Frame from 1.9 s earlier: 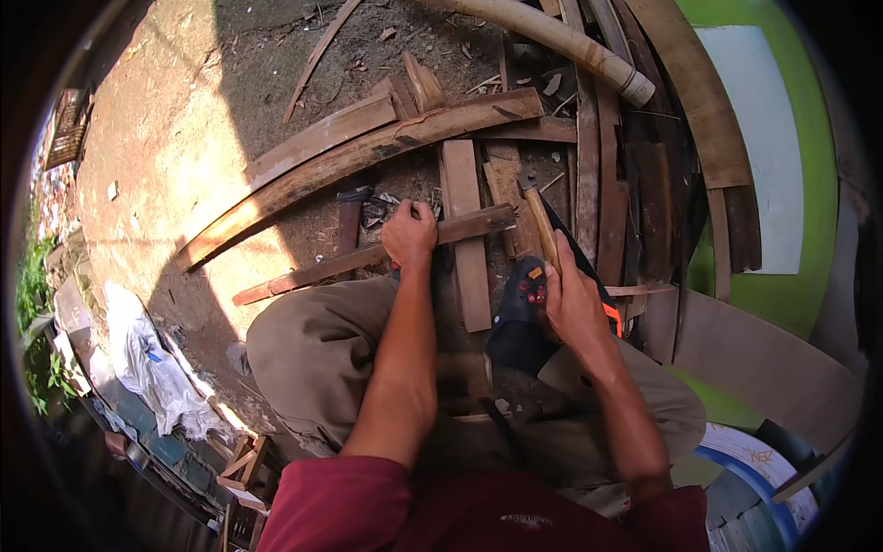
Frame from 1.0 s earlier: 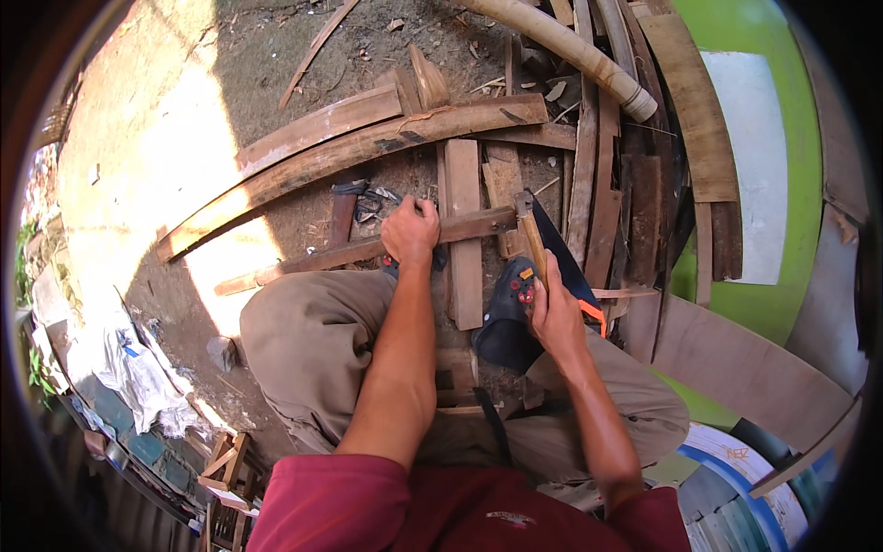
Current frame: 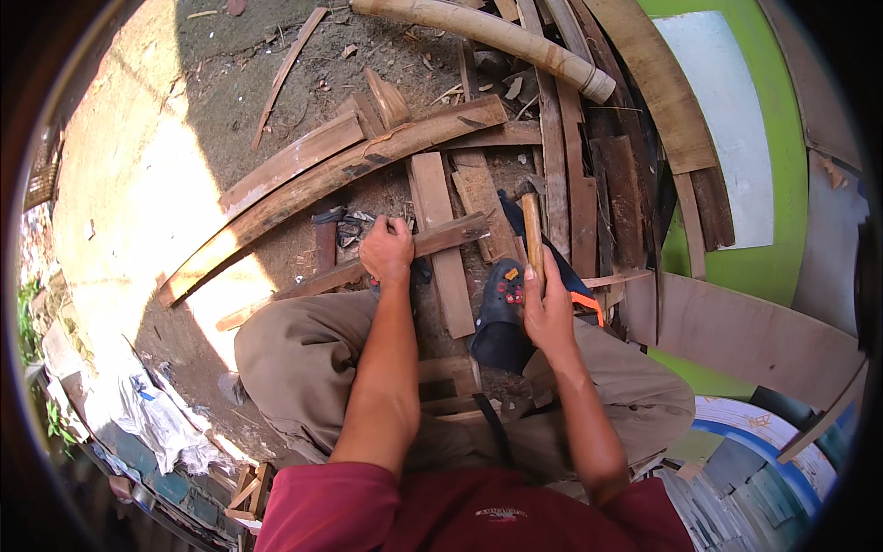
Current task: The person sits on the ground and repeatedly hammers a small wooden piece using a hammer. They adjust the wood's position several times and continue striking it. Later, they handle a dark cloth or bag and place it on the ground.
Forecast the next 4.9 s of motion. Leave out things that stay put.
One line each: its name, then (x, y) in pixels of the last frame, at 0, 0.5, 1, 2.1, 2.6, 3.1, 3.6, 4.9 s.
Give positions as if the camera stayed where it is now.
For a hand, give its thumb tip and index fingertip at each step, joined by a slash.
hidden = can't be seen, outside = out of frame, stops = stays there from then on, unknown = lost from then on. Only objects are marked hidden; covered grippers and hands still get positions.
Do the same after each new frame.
claw hammer with wooden handle: (533, 232) (548, 204) (570, 206) (518, 264) (522, 265) (536, 263) (543, 253) (531, 251)
right hand: (531, 272)/(539, 248) (545, 248)/(551, 229) (558, 248)/(552, 234) (506, 291)/(505, 291) (504, 295)/(502, 294) (515, 286)/(503, 297) (533, 278)/(515, 293) (525, 277)/(503, 298)

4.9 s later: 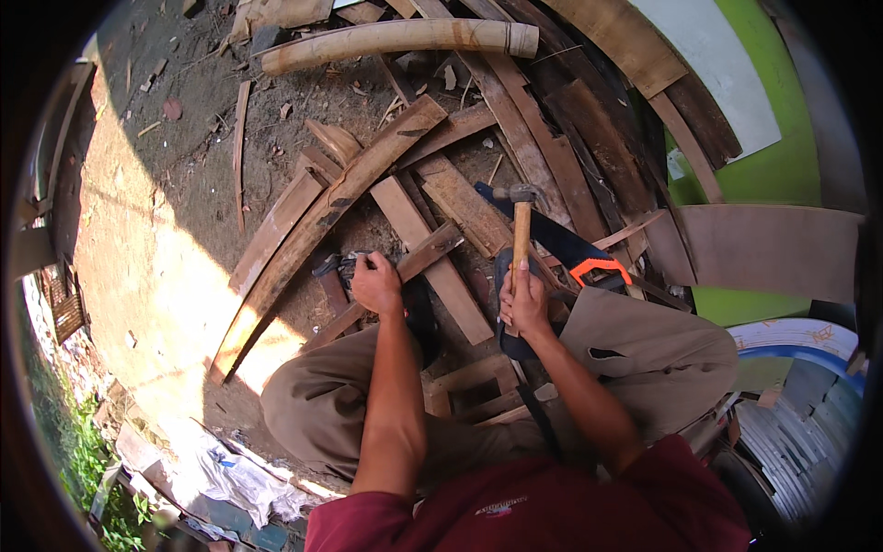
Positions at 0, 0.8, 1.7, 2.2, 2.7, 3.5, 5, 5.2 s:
claw hammer with wooden handle: (521, 232) (492, 244) (488, 248) (529, 224) (498, 235) (552, 256) (595, 367) (589, 393)
dark brown wooden batten: (373, 294) (370, 292) (372, 291) (372, 289) (371, 291) (366, 294) (214, 417) (247, 424)
left hand: (371, 253)/(371, 258) (372, 247)/(373, 253) (372, 247)/(372, 253) (371, 244)/(371, 249) (370, 248)/(370, 253) (421, 256)/(394, 247) (118, 489)/(99, 377) (180, 499)/(170, 371)
right hand: (523, 260)/(509, 288) (498, 268)/(499, 300) (493, 272)/(496, 302) (526, 253)/(511, 283) (503, 264)/(502, 293) (550, 274)/(529, 309) (567, 397)/(549, 399) (567, 419)/(549, 415)

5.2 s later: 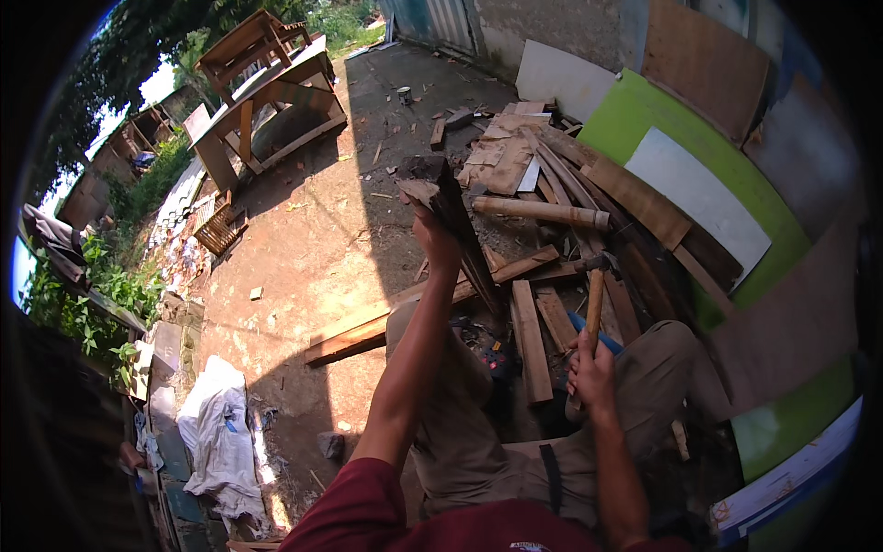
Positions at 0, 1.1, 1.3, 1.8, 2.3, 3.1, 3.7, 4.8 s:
claw hammer with wooden handle: (595, 304) (658, 245) (670, 229) (641, 240) (648, 257) (696, 229) (690, 249) (580, 302)
dark brown wooden batten: (457, 228) (534, 270) (529, 263) (548, 274) (559, 288) (554, 281) (547, 284) (497, 236)
left hand: (417, 206)/(442, 205) (556, 287)/(537, 258) (550, 280)/(530, 254) (563, 291)/(542, 257) (568, 297)/(550, 268) (567, 297)/(546, 266) (564, 301)/(543, 271) (481, 201)/(500, 209)
right hand: (585, 329)/(575, 348) (655, 346)/(662, 303) (677, 330)/(681, 285) (655, 335)/(659, 301) (677, 334)/(676, 312) (692, 331)/(686, 303) (698, 336)/(695, 325) (593, 360)/(591, 373)

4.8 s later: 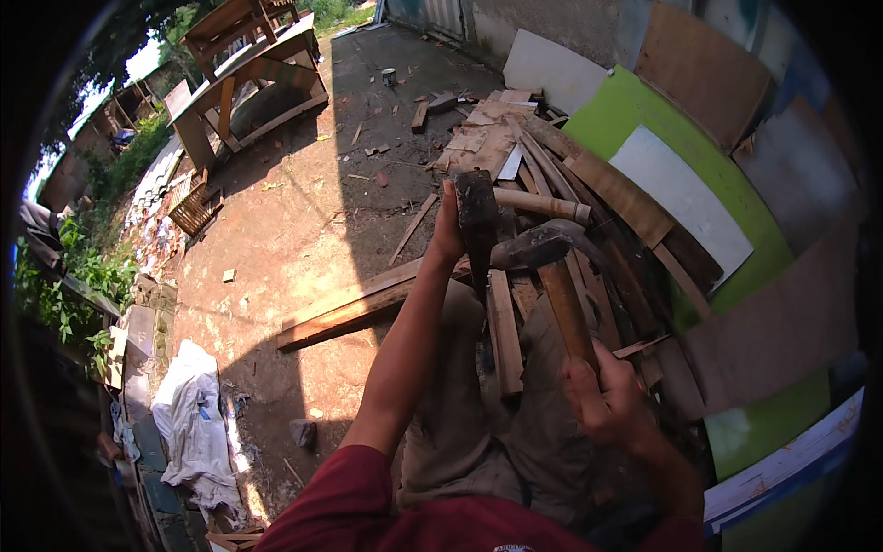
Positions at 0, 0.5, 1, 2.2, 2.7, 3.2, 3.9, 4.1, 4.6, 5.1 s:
claw hammer with wooden handle: (563, 301) (644, 261) (549, 316) (533, 313) (486, 360) (554, 307) (516, 316) (581, 298) (551, 302) (545, 304)
dark brown wooden batten: (477, 225) (473, 221) (481, 220) (472, 229) (508, 220) (474, 220) (455, 212) (463, 220) (452, 217) (488, 214)
left hand: (463, 188)/(482, 198) (439, 186)/(480, 209) (487, 195)/(488, 202) (477, 206)/(475, 212) (481, 183)/(512, 187) (484, 200)/(481, 197) (477, 200)/(469, 202) (464, 196)/(469, 200) (451, 192)/(462, 201) (488, 198)/(483, 196)
right hand: (575, 361)/(571, 373) (621, 324)/(599, 343) (559, 363)/(557, 375) (547, 358)/(543, 370) (506, 382)/(515, 381) (561, 354)/(552, 368) (534, 352)/(529, 364) (530, 341)/(523, 348) (536, 348)/(525, 365) (535, 348)/(529, 354)

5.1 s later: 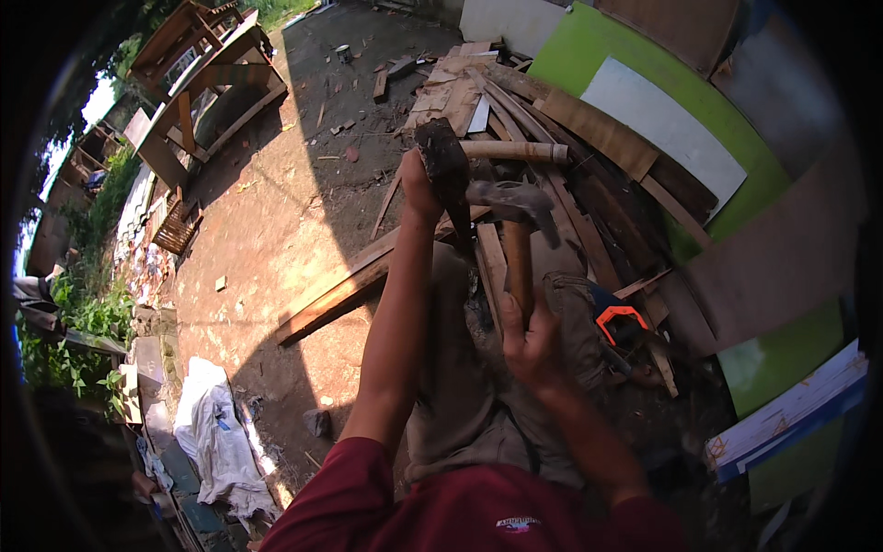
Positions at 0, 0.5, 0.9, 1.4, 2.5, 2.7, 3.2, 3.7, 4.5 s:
claw hammer with wooden handle: (517, 255) (617, 232) (624, 215) (664, 194) (682, 190) (681, 191) (650, 158) (644, 206) (617, 307)
dark brown wooden batten: (447, 170) (465, 176) (510, 202) (538, 232) (559, 221) (558, 220) (532, 206) (502, 182) (454, 307)
left hand: (444, 153)/(439, 152) (451, 158)/(463, 154) (461, 166)/(504, 174) (479, 187)/(514, 192) (548, 227)/(539, 210) (553, 228)/(546, 216) (553, 231)/(521, 187) (506, 221)/(497, 192) (460, 316)/(461, 308)
right hand: (512, 306)/(510, 313) (582, 306)/(565, 293) (551, 279)/(581, 261) (594, 253)/(621, 235) (629, 226)/(644, 216) (629, 227)/(644, 214) (587, 195)/(615, 189) (625, 221)/(608, 230) (601, 329)/(599, 333)

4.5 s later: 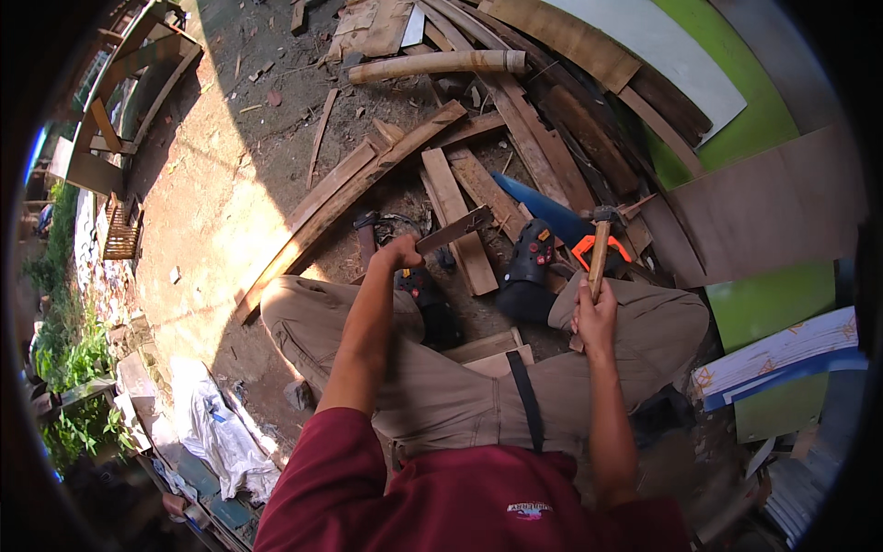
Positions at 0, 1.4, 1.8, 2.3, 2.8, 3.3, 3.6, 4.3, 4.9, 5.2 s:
claw hammer with wooden handle: (600, 251) (515, 213) (511, 216) (524, 192) (526, 206) (544, 191) (522, 200) (542, 194) (529, 212) (537, 212)
left hand: (419, 259)/(420, 248) (446, 241)/(432, 231) (446, 245)/(431, 233) stops
right hand: (583, 278)/(579, 281) (510, 239)/(520, 239) (508, 238)/(517, 235) (516, 216)/(521, 224) (541, 209)/(531, 228) (547, 202)/(539, 221) (528, 213)/(526, 230) (531, 223)/(528, 239) (521, 227)/(518, 245) (524, 234)/(520, 247)

